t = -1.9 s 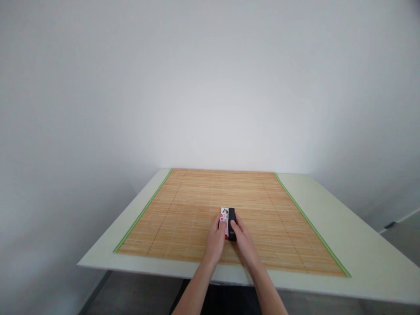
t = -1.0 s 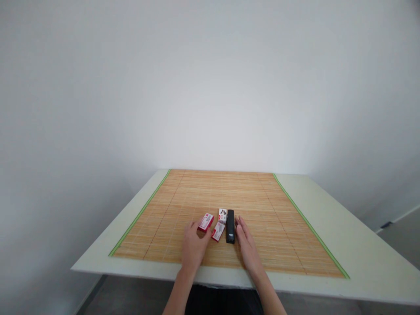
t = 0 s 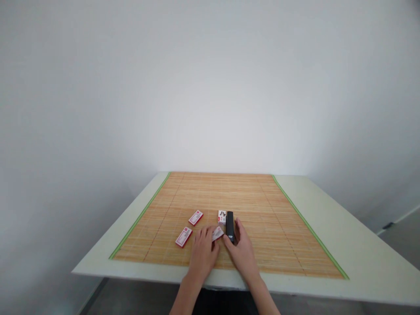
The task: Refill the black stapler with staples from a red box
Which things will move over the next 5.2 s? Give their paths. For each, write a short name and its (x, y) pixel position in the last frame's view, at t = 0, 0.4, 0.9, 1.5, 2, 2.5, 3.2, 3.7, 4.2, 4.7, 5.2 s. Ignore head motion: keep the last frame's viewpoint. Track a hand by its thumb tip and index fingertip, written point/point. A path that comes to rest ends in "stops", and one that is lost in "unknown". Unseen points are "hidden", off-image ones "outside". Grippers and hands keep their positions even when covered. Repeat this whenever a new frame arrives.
red staple box: (217, 234) (221, 248) (221, 253) (220, 253) (219, 254) (224, 248) (224, 248) (220, 248) (215, 247) (220, 248) (225, 248)
small white printed box: (222, 216) (218, 211) (215, 208) stops
left hand: (217, 243)/(220, 230) (222, 233)/(224, 220) (218, 245)/(220, 237) (214, 239)/(216, 234) (215, 264)/(213, 252) (216, 258)/(216, 238) (213, 246)/(211, 233) (217, 253)/(212, 234) (213, 256)/(213, 246) (209, 256)/(212, 244) (215, 257)/(215, 245)
right hand: (228, 235)/(237, 219) (238, 238)/(237, 226) (232, 233)/(226, 224) (247, 219)/(247, 215) (244, 242)/(243, 250) (237, 244)/(239, 241) (226, 237)/(223, 229) (216, 226)/(217, 228) (221, 249)/(218, 249) (226, 245)/(224, 241) (233, 255)/(229, 249)

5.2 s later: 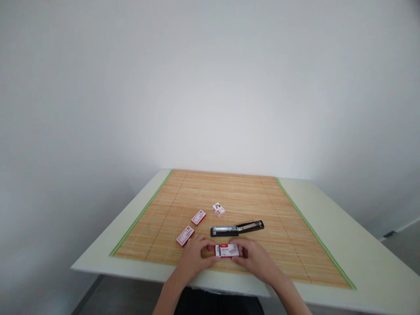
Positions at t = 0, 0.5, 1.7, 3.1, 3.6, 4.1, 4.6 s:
black stapler: (237, 229) (237, 229) (236, 229) (238, 236) (239, 236) (238, 236) (227, 236)
red staple box: (185, 235) (185, 235) (185, 235) hidden (167, 234) (170, 232) (172, 226)
red staple box: (198, 217) (198, 217) (198, 217) (201, 215) (179, 212) stops
red staple box: (228, 250) (230, 250) (226, 251) (204, 236) (196, 235) (189, 233) (182, 232)
small white printed box: (219, 209) (219, 209) (219, 209) (219, 209) (219, 209) (203, 212) (186, 214)
left hand: (217, 259)/(218, 247) (214, 258)/(214, 248) (217, 241)/(221, 235) (209, 239)/(209, 218) (198, 223)/(195, 209) (202, 216)/(207, 208) (178, 219)/(179, 210)
right hand: (236, 258)/(232, 252) (239, 257)/(235, 251) (251, 221)/(250, 219) (236, 230)/(238, 218) (236, 230)/(238, 218) (236, 229)/(238, 218) (227, 253)/(230, 225)

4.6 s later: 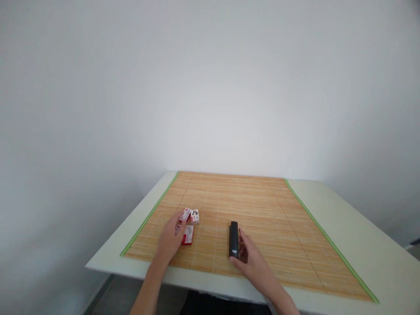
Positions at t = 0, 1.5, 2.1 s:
black stapler: (234, 240) (195, 227) (195, 228)
right hand: (235, 257)/(237, 229) (198, 246)/(202, 219) (198, 246)/(202, 219)

